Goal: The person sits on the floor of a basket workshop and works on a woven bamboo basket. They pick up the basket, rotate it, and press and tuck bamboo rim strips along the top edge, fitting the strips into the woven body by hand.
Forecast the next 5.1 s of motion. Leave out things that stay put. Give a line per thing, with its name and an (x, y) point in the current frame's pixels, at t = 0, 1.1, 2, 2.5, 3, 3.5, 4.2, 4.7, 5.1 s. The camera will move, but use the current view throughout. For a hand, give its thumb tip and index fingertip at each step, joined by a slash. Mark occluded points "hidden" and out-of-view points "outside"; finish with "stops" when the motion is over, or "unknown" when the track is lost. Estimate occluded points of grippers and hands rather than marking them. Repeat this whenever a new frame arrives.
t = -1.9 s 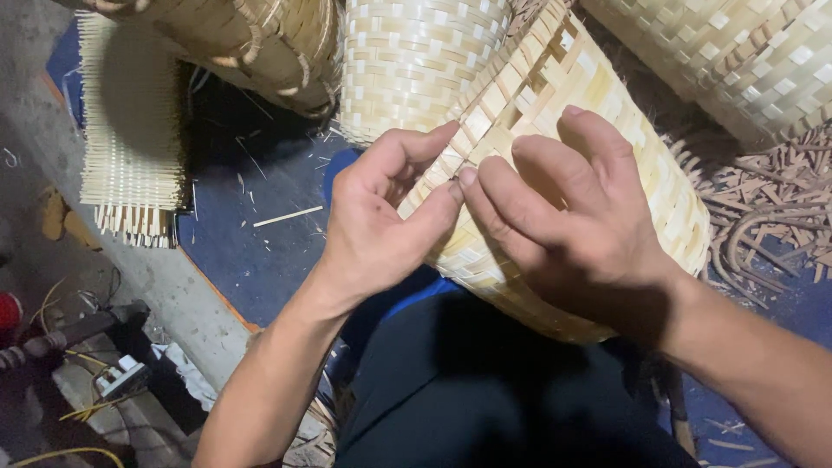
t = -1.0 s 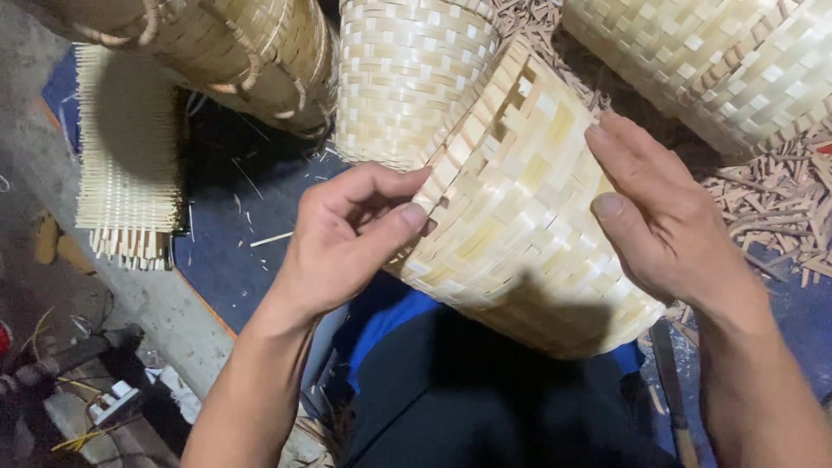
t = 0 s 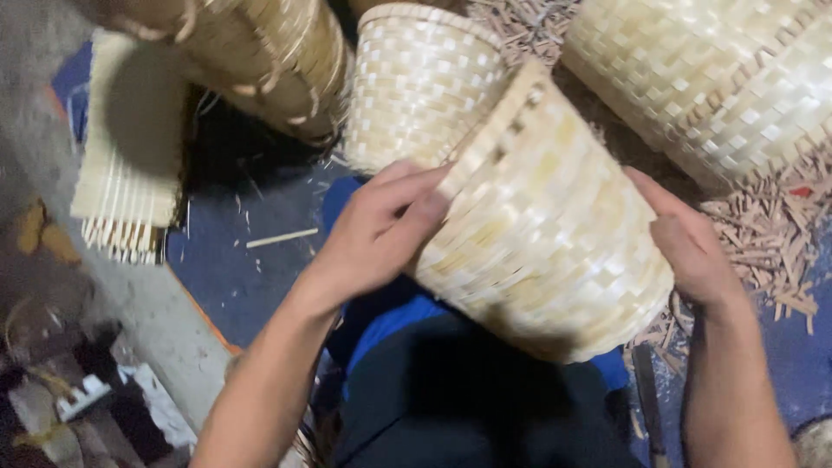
woven bamboo basket with unfinished rim: (546, 221) (558, 212) (567, 210) (572, 209) stops
left hand: (441, 203)/(454, 174) (480, 209)/(485, 183) (481, 202)/(486, 165) stops
right hand: (657, 218)/(641, 178) (498, 260)/(508, 202) (498, 251)/(496, 195) (498, 253)/(492, 201) (499, 253)/(493, 196) (502, 251)/(497, 195) (502, 234)/(497, 186) (509, 220)/(494, 190) (509, 223)/(495, 192)

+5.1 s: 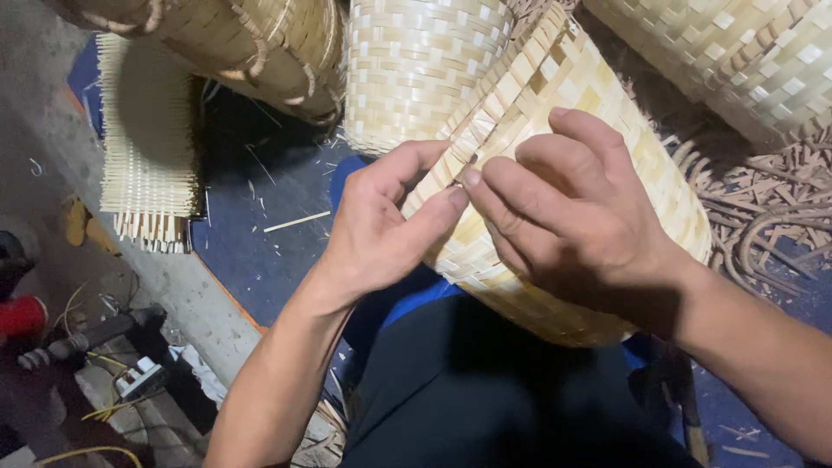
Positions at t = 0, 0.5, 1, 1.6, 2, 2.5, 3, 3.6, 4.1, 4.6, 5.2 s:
woven bamboo basket with unfinished rim: (563, 186) (564, 183) (562, 184) (560, 184) (560, 186) (563, 184) (563, 185) (568, 188) (567, 183) (562, 181) (542, 194)
left hand: (460, 195)/(465, 152) (460, 196)/(467, 149) (461, 192)/(469, 146) (462, 194)/(470, 148) (461, 197)/(470, 152) (461, 200)/(473, 156) (459, 207)/(472, 161) (477, 206)/(490, 156) (460, 191)/(478, 149) (462, 197)/(480, 150) (440, 202)/(452, 149)
right hand: (492, 207)/(470, 177) (491, 205)/(470, 173) (490, 202)/(474, 179) (488, 200)/(471, 172) (488, 198)/(475, 169) (506, 201)/(488, 174) (503, 211)/(482, 185) (503, 202)/(490, 186) (501, 203)/(476, 175) (499, 205)/(473, 178) (543, 141)/(525, 126)

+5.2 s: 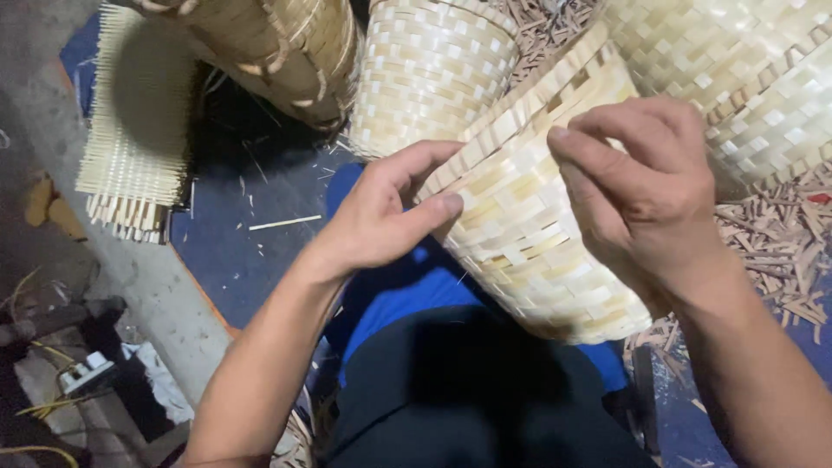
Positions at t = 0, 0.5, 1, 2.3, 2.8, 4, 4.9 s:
woven bamboo basket with unfinished rim: (556, 202) (614, 211) (579, 239) (593, 237) (593, 234) (599, 237) (607, 230)
left hand: (458, 200)/(473, 152) (468, 250)/(479, 205) (447, 202)/(468, 170) (441, 252)/(460, 208) (440, 257)/(457, 213) (448, 263)/(462, 218) (447, 257)/(461, 214)
right hand: (566, 150)/(554, 133) (752, 208)/(755, 142) (654, 260)/(664, 170) (481, 243)/(467, 131) (470, 244)/(462, 132) (470, 253)/(460, 144) (478, 246)/(485, 222)

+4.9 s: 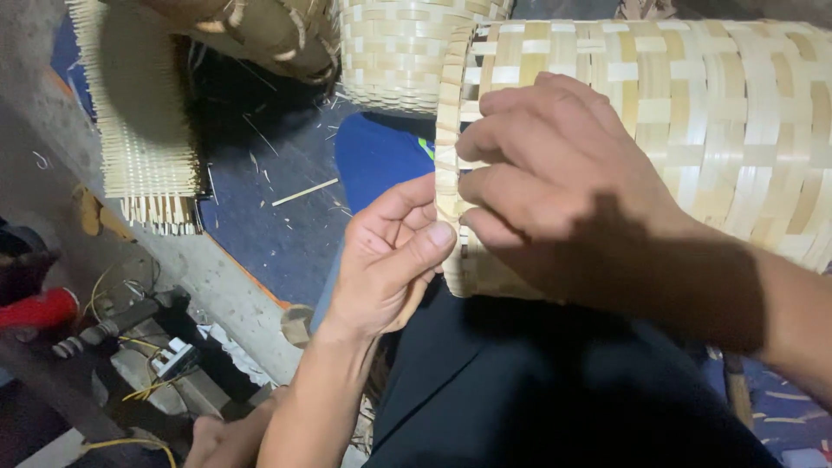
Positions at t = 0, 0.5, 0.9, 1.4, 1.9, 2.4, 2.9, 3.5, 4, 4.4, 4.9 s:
woven bamboo basket with unfinished rim: (637, 164) (622, 157) (609, 158) (611, 158) (616, 155) (609, 154) (606, 155) (597, 151) (597, 148) (604, 145) (595, 152)
left hand: (445, 231)/(455, 175) (446, 230)/(455, 175) (438, 218)/(451, 183) (441, 223)/(452, 195) (439, 227)/(453, 198) (436, 228)/(450, 206) stops
right hand: (473, 215)/(476, 185) (471, 222)/(463, 189) (450, 201)/(449, 187) (462, 216)/(446, 186) (464, 215)/(490, 207) (462, 222)/(480, 205) (460, 216)/(485, 208) (453, 229)/(453, 210) (462, 222)/(488, 215) (467, 226)/(480, 196) (465, 220)/(495, 213)

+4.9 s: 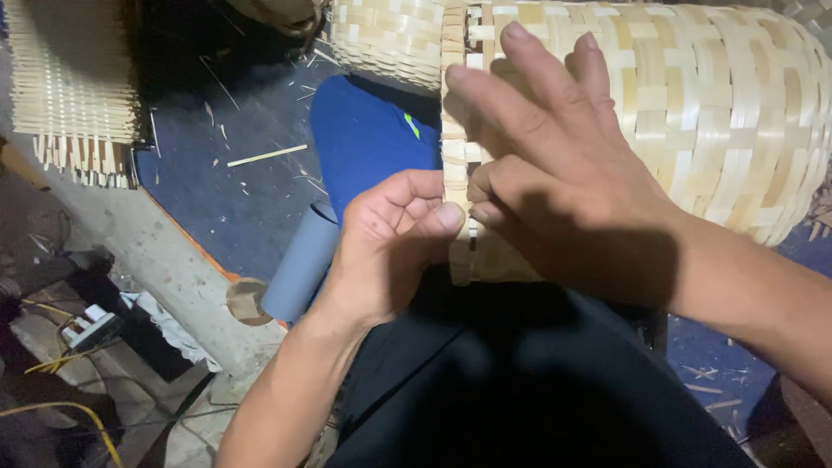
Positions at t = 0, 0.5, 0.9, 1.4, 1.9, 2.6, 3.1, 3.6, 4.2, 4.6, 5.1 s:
woven bamboo basket with unfinished rim: (633, 140) (634, 135) (634, 136) (635, 135) (623, 145) (630, 149) (624, 146) (633, 147) (624, 150) (643, 151) (643, 157)
left hand: (452, 209)/(467, 184) (455, 212)/(468, 185) (455, 215)/(472, 191) (451, 209)/(472, 177) (441, 208)/(462, 187) (433, 212)/(450, 176) (435, 207)/(455, 171) (438, 194)/(452, 161) (431, 216)/(443, 187) (447, 221)/(465, 178) (443, 224)/(477, 174)
right hand: (484, 201)/(519, 196) (485, 197)/(510, 185) (483, 197)/(500, 182) (492, 192)/(513, 183) (723, 121)/(717, 77) (681, 129)/(682, 35) (683, 123)/(671, 53) (687, 103)/(668, 25) (647, 146)/(641, 71) (499, 235)/(500, 200) (496, 238)/(483, 194)

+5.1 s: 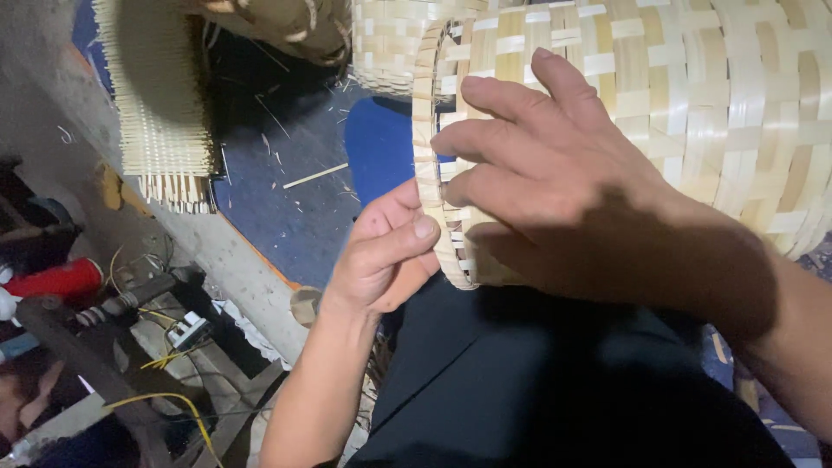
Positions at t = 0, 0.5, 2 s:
left hand: (428, 223)/(466, 172) (433, 220)/(472, 184) (436, 235)/(439, 176)
right hand: (481, 235)/(459, 193) (469, 224)/(467, 193) (718, 73)/(693, 38)

